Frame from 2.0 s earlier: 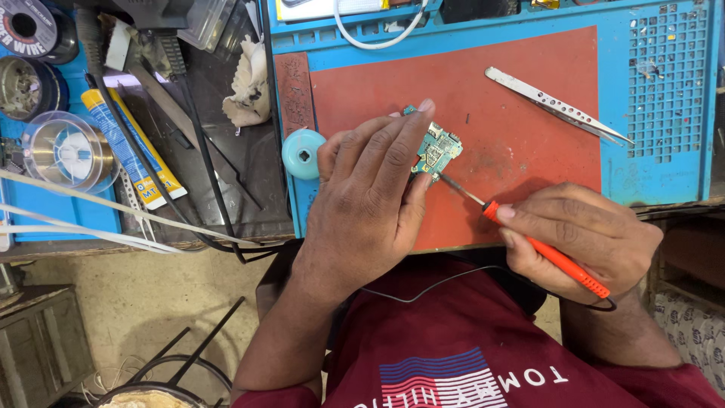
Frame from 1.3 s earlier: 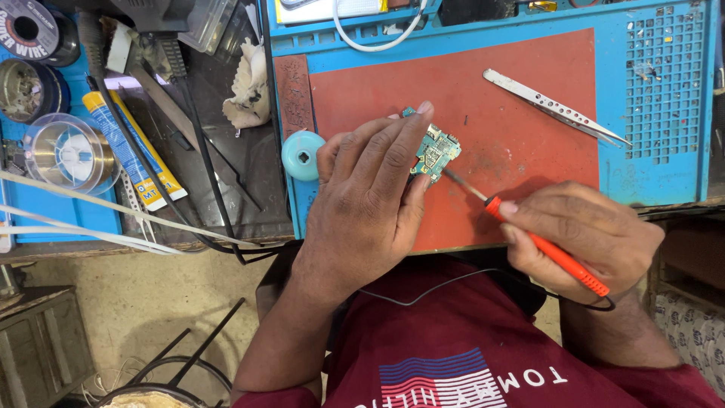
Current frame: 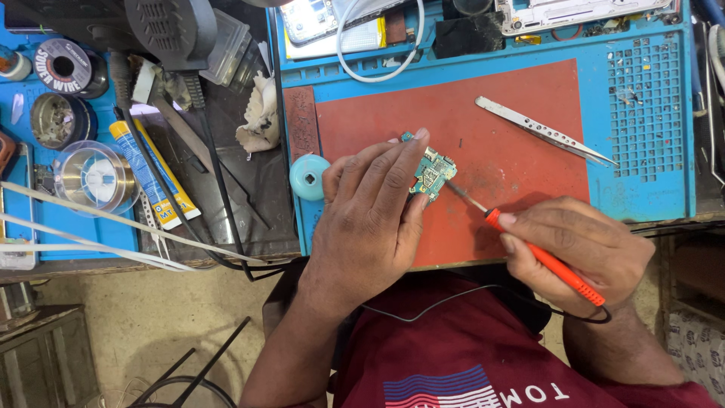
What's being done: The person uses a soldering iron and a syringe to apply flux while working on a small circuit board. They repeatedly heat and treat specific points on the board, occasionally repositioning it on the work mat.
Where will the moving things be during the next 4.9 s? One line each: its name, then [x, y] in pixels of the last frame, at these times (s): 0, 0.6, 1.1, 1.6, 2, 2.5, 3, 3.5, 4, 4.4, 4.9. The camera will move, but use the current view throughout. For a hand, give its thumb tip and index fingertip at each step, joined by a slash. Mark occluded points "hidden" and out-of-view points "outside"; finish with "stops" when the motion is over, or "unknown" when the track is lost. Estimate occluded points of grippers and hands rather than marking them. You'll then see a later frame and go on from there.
right hand: [503, 225]/[508, 211] [507, 223]/[514, 210] [509, 224]/[518, 210] [519, 213]/[522, 197] [514, 222]/[520, 205] [510, 223]/[515, 210] [506, 226]/[511, 211] [508, 223]/[514, 208] [510, 228]/[519, 214] [512, 223]/[517, 205] [514, 217]/[518, 201]

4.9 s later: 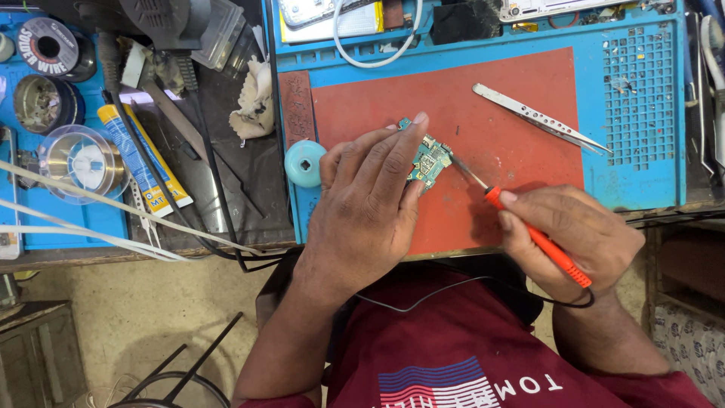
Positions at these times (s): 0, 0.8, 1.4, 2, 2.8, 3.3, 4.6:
small green circuit board: [426, 156] [431, 161] [406, 242] [143, 325] [212, 257] [319, 168] [348, 177]
orange-handled soldering iron: [521, 222] [546, 216] [494, 147] [446, 208] [407, 302] [568, 108] [486, 174]
perforated metal tweezers: [540, 119] [540, 119] [540, 119] [540, 119] [540, 119] [527, 114] [459, 166]
left hand: [418, 189]/[420, 119] [417, 196]/[429, 136] [383, 254]/[387, 259] [119, 335]/[81, 357] [192, 274]/[168, 267] [298, 214]/[290, 141] [349, 218]/[326, 157]
right hand: [509, 207]/[513, 191] [538, 197]/[547, 181] [466, 188]/[467, 136] [421, 307]/[406, 205] [425, 356]/[396, 270] [533, 128]/[556, 117] [470, 180]/[490, 175]

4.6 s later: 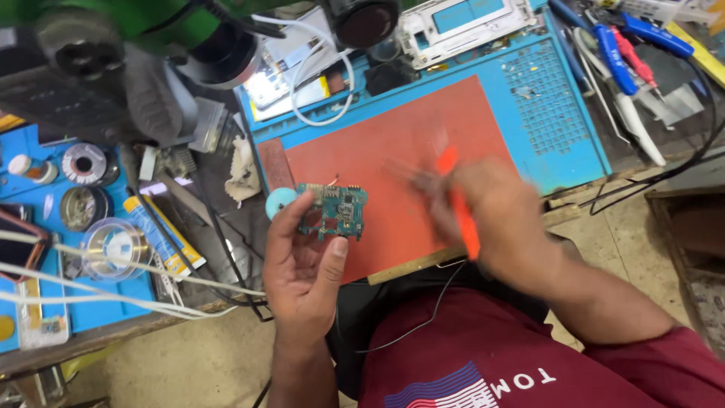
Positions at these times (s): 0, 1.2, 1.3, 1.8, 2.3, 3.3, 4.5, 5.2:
small green circuit board: [333, 211] [390, 183] [390, 181] stops
orange-handled soldering iron: [453, 184] hidden hidden [569, 140] [570, 140] [566, 140] [605, 175] [491, 235]
perforated metal tweezers: [424, 181] [495, 100] stops
flux syringe with yellow label: hidden hidden [592, 117] [491, 177] [492, 175] [489, 174] hidden hidden
left hand: [341, 246]/[311, 198] [408, 220]/[368, 151] [407, 216]/[370, 145] [406, 213]/[367, 140] [409, 212]/[369, 140] [410, 211]/[370, 140] [410, 213]/[367, 140] [403, 214]/[364, 139]

